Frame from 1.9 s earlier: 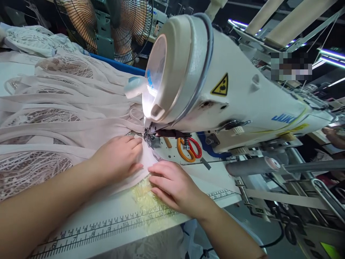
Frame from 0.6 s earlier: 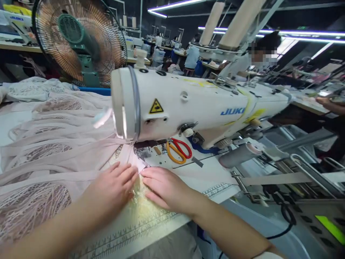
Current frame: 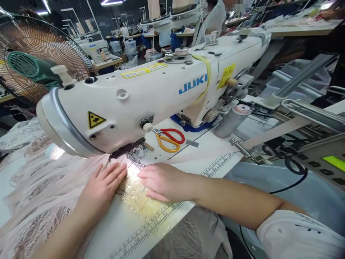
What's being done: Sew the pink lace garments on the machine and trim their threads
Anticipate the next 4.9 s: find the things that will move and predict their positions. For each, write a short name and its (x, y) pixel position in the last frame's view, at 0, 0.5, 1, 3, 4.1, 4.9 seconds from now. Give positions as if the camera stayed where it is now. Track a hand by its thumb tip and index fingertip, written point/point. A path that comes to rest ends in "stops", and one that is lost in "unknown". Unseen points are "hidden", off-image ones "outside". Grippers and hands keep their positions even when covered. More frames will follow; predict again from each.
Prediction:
pink lace bra: (43, 216) (42, 239) (55, 194) (39, 167) stops
pink lace bra: hidden (177, 231) (177, 231) (63, 203) (53, 210) (53, 216)
left hand: (117, 182)/(129, 171) outside/(88, 247) (45, 240)/(59, 213) unknown
right hand: (146, 196)/(146, 186) (146, 202)/(144, 199) (201, 234)/(186, 220) (128, 175)/(130, 177) (152, 240)/(146, 220) (148, 222)/(143, 210)

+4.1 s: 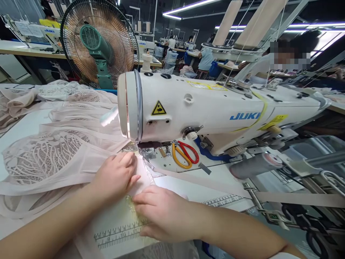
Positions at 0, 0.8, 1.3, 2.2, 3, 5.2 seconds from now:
pink lace bra: (51, 164) (49, 169) (50, 165) (44, 165) (45, 165) (59, 180)
left hand: (136, 174)/(134, 168) (140, 167)/(137, 154) (138, 167)/(139, 157) (133, 169)/(135, 164) (121, 174)/(130, 174) unknown
right hand: (139, 238)/(138, 216) (141, 219)/(139, 205) (143, 219)/(142, 208) (143, 202)/(144, 194) (143, 202)/(141, 193) (136, 178)/(132, 176)

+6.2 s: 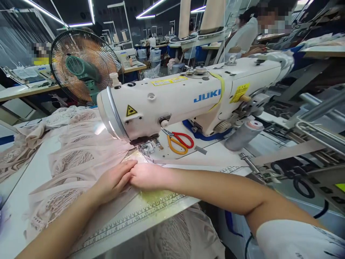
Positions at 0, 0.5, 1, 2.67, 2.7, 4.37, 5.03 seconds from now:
pink lace bra: (70, 193) (67, 197) (66, 193) (69, 187) (69, 186) (72, 167) (72, 167)
pink lace bra: (170, 241) hidden hidden hidden hidden (161, 255) outside
left hand: (130, 174)/(137, 164) (133, 167)/(138, 161) (135, 165)/(139, 158) (131, 170)/(141, 163) (131, 169)/(140, 162) outside outside/(110, 257)
right hand: (132, 182)/(132, 182) (143, 181)/(138, 178) (144, 183)/(141, 186) (145, 177)/(141, 176) (145, 177)/(141, 176) (193, 229)/(187, 221) outside/(192, 256)

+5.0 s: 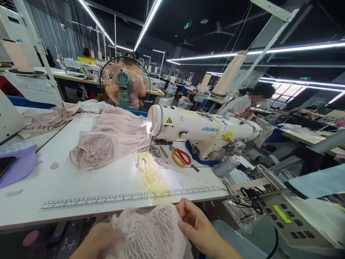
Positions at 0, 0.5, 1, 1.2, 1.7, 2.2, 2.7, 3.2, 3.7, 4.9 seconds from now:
pink lace bra: (148, 234) (105, 170) (112, 163) (108, 161) (108, 154) (108, 152) (106, 150) (109, 150) (107, 152) (108, 147)
right hand: (177, 226)/(183, 219) (146, 168)/(143, 166) (154, 172)/(152, 174) (153, 172)/(149, 169) (158, 178)/(156, 180) (155, 178)/(152, 177) (153, 177)/(149, 172) (151, 174)/(148, 174) unknown

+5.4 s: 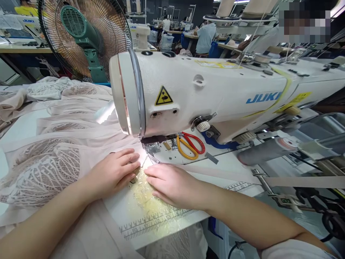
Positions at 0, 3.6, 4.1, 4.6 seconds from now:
pink lace bra: (49, 174) (63, 171) (59, 170) (57, 182)
small tan thread snips: (167, 145) hidden hidden (175, 150)
left hand: (134, 172)/(141, 166) (132, 158)/(127, 150) (127, 156)/(122, 152) unknown

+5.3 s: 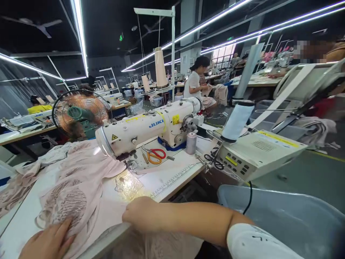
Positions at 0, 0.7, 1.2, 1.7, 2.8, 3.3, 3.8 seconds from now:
pink lace bra: (78, 209) (71, 214) (67, 210) (69, 210) (71, 212) stops
right hand: (134, 226)/(130, 225) (126, 179)/(124, 181) (121, 197)/(120, 192) (124, 194)/(122, 189) (138, 195)/(139, 194) (137, 192)/(140, 190) (138, 192)/(141, 190)

